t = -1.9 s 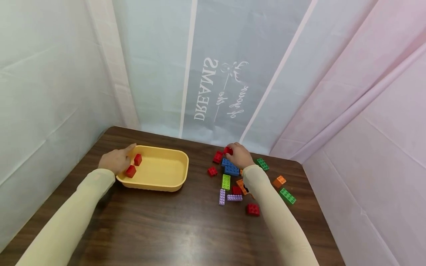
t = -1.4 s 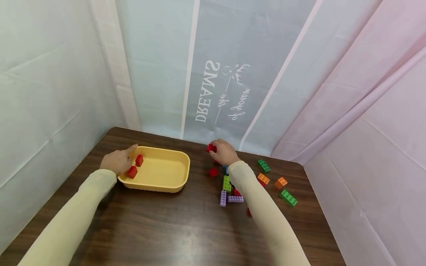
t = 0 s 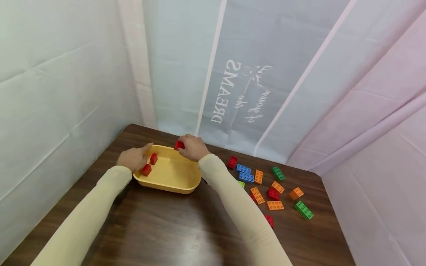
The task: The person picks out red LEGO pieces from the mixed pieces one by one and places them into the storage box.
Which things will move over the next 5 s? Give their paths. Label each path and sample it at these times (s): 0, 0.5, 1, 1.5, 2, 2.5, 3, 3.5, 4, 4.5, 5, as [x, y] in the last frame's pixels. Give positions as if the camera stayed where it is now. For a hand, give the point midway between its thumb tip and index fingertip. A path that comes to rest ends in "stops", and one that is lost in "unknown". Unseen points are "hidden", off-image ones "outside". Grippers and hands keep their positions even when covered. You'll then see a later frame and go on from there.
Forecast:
red rectangular LEGO brick: [179, 146] [173, 149] [167, 148] [164, 153] [163, 157] [163, 158] [162, 157] [165, 159] stops
right hand: [180, 146] [173, 150] [168, 149] [164, 156] [163, 159] [163, 160] [163, 159] [165, 148] [177, 146] [194, 149] [219, 156]

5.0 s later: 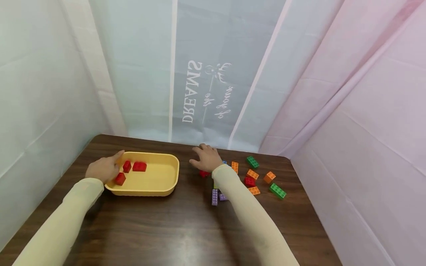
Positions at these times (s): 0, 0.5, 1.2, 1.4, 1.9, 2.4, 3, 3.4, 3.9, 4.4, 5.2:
red rectangular LEGO brick: [250, 181] [250, 181] [250, 181] [250, 181] [249, 180] [246, 177] [236, 170] [229, 165] [217, 162] [203, 159] [176, 155]
right hand: [193, 155] [215, 158] [241, 169] [247, 174] [251, 181] [248, 178] [238, 171] [229, 167] [217, 163] [204, 160] [176, 157]

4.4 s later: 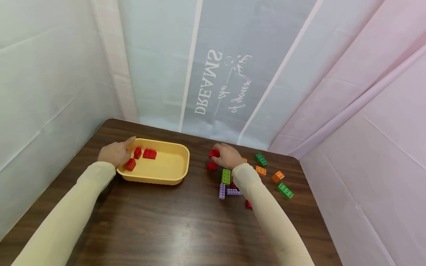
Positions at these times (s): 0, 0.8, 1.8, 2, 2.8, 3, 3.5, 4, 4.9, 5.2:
red rectangular LEGO brick: [214, 154] [188, 148] [161, 145] [157, 146] [146, 152] [145, 153] [144, 156] [144, 159] [146, 163] [147, 162]
right hand: [215, 154] [187, 148] [161, 147] [156, 147] [145, 155] [144, 156] [144, 160] [145, 162] [147, 157] [151, 157]

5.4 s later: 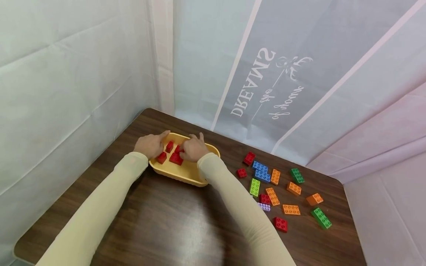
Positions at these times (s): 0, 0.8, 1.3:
right hand: [183, 154] [185, 154] [187, 146]

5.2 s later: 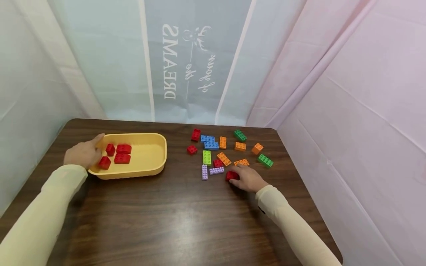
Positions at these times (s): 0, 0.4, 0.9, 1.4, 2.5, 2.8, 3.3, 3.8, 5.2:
red rectangular LEGO brick: [232, 176] [224, 172] [214, 169] [204, 165] [174, 154] [168, 153] [160, 152] [149, 155] [124, 166]
left hand: [99, 142] [99, 142] [100, 142] [105, 143] [107, 143] stops
right hand: [232, 177] [225, 174] [216, 171] [204, 167] [173, 157] [167, 156] [159, 155] [147, 158] [119, 169]

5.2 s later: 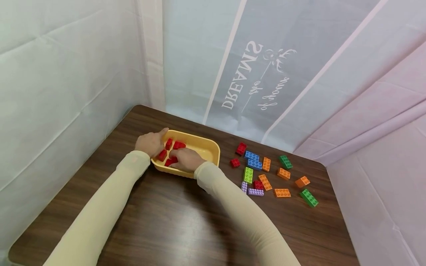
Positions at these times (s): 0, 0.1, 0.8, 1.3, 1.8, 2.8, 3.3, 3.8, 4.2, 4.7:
right hand: [171, 165] [171, 164] [177, 166] [177, 166] [181, 159] [216, 154] [235, 160] [249, 164] [248, 157] [245, 150]

